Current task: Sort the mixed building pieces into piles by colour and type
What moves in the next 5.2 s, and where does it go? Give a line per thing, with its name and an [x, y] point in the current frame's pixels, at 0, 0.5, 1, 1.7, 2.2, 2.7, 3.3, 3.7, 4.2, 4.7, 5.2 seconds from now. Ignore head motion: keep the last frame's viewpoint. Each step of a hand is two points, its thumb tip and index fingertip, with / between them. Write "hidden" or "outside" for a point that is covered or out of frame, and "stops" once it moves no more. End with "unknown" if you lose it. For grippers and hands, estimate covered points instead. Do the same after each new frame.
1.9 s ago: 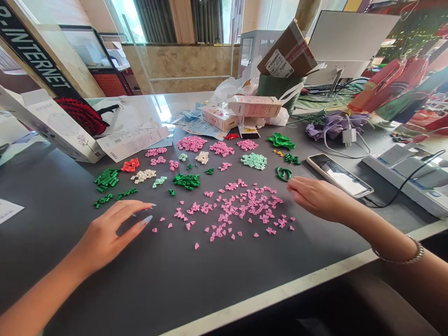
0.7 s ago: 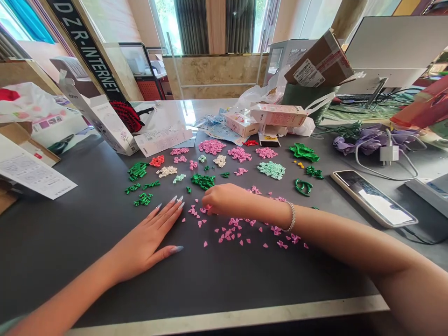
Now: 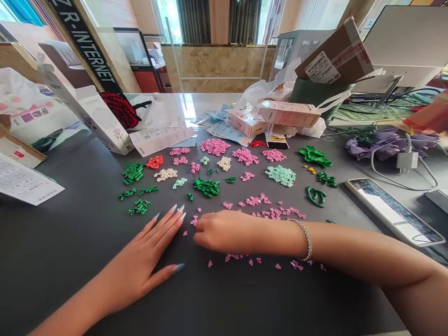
small pink building piece: [195, 231] [201, 224] [276, 149] hidden hidden hidden hidden hidden hidden hidden hidden
small pink building piece: hidden hidden hidden hidden hidden hidden [308, 258] [311, 230] [275, 150] hidden hidden
left hand: [179, 265]/[186, 221] [178, 263]/[183, 220] [177, 265]/[180, 218] [177, 261]/[182, 220] [175, 257]/[191, 228] [171, 256]/[188, 228] [174, 255]/[187, 226] [171, 253]/[184, 222] [175, 254]/[186, 222] [176, 257]/[177, 214] [170, 258]/[172, 219]
right hand: [208, 238]/[209, 245] [217, 222]/[215, 228] [278, 151]/[278, 155] [286, 153]/[281, 156] [323, 200]/[320, 204] [344, 246]/[338, 247] [316, 263]/[317, 271] [313, 228]/[316, 234] [271, 152]/[272, 150] [284, 170]/[281, 166] [358, 317]/[346, 233]

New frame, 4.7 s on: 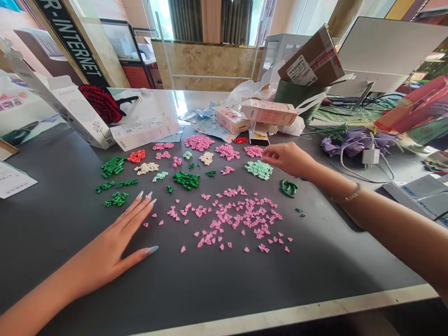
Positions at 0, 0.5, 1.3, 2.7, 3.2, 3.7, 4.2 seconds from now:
left hand: [149, 245]/[151, 204] [143, 245]/[146, 208] [160, 263]/[156, 205] [182, 257]/[177, 196] [185, 253]/[180, 198] [188, 253]/[185, 198] [190, 252]/[190, 199]
right hand: [259, 164]/[257, 161] [308, 288]/[303, 217] [276, 260]/[281, 203] [253, 245]/[264, 194] [247, 245]/[257, 191] [243, 243]/[249, 190] [242, 241]/[250, 189]

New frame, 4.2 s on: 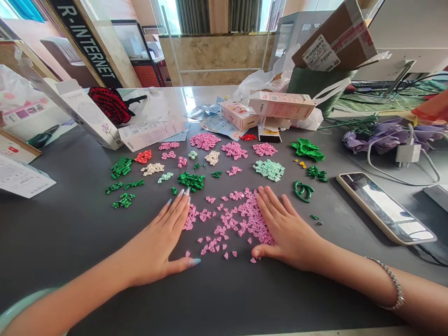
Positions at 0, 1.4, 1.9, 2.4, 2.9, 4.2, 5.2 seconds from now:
heap of pink petal pieces: [237, 219] [229, 224] [233, 222] [240, 224] [242, 223] [241, 222] [237, 227]
small cluster of pink pieces: [234, 171] [234, 171] [234, 171] [234, 171] hidden [232, 183] hidden
left hand: [194, 259]/[194, 204] [230, 267]/[222, 202] [233, 271]/[232, 200] [232, 268]/[236, 200] [231, 262]/[232, 201] [232, 233]/[222, 198] [215, 217]/[229, 198]
right hand: [249, 250]/[258, 194] [235, 245]/[229, 191] [238, 236]/[228, 188] [232, 194]/[228, 165] [222, 184]/[223, 167] [232, 196]/[228, 176] [237, 218]/[218, 188]

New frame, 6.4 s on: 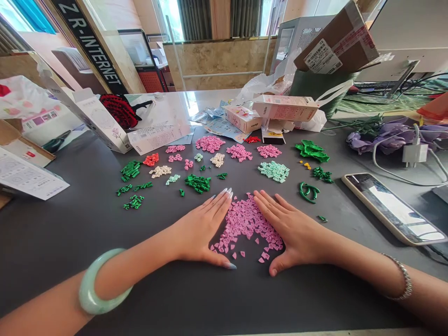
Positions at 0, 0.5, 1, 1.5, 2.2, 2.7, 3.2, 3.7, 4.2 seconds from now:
heap of pink petal pieces: [246, 223] [244, 225] [245, 223] [247, 222] [248, 221] [248, 219] [248, 217] [248, 214] [249, 213]
left hand: [233, 271]/[232, 201] [245, 261]/[242, 198] [253, 259]/[247, 199] [253, 253]/[249, 199] [252, 247]/[248, 201] [252, 239]/[246, 201] [249, 232]/[245, 196] [246, 225]/[246, 190] [248, 222]/[246, 186]
right hand: [268, 275]/[252, 198] [250, 262]/[241, 194] [241, 247]/[240, 192] [241, 239]/[244, 188] [247, 234]/[244, 191] [252, 229]/[245, 195] [252, 226]/[243, 196] [254, 219]/[242, 197] [252, 214]/[241, 194]

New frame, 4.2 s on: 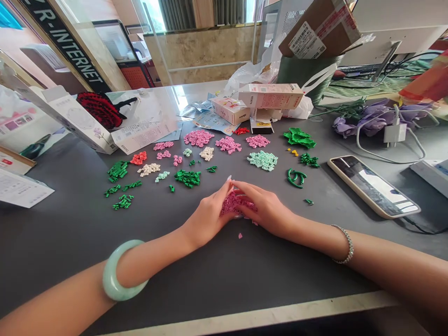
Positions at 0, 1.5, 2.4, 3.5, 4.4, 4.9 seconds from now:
left hand: [237, 211]/[234, 177] [238, 250]/[236, 187] [262, 238]/[245, 181] [259, 233]/[248, 178] [243, 191]/[247, 177] [234, 184]/[235, 176]
right hand: [241, 203]/[228, 184] [251, 242]/[244, 189] [228, 217]/[238, 182] [235, 208]/[236, 181] [247, 230]/[241, 179] [249, 238]/[240, 180]

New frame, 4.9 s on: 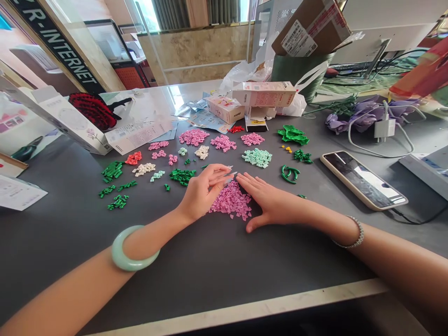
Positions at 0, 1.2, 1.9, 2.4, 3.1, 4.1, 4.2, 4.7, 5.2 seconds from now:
left hand: [227, 180]/[229, 173] [226, 220]/[220, 186] [227, 210]/[232, 188] [227, 205]/[232, 186] [207, 221]/[206, 191] [238, 218]/[232, 179] [238, 218]/[234, 180] [238, 221]/[234, 182] [238, 223]/[235, 182]
right hand: [244, 234]/[234, 177] [224, 228]/[217, 188] [234, 210]/[221, 182] [234, 207]/[222, 180] [255, 221]/[243, 173] [234, 222]/[226, 175] [234, 218]/[224, 177] [257, 210]/[245, 185] [249, 205]/[243, 197]

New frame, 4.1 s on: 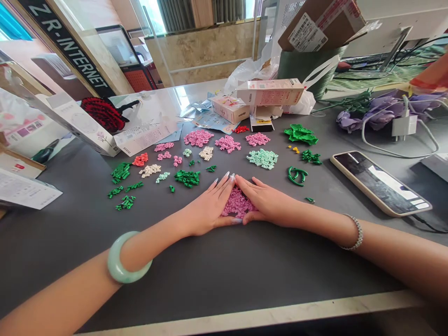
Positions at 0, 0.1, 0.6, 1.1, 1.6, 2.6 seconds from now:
heap of pink petal pieces: [237, 203] [237, 204] [240, 206] [240, 207] [241, 208] [245, 209]
left hand: [243, 221]/[237, 181] [242, 221]/[238, 182] [242, 224]/[239, 184] [243, 227]/[240, 184] [249, 236]/[241, 183] [263, 238]/[250, 181]
right hand: [239, 225]/[231, 177] [238, 221]/[228, 179] [262, 213]/[250, 187] [254, 208]/[248, 200] [259, 209]/[250, 204] [266, 200]/[263, 197]

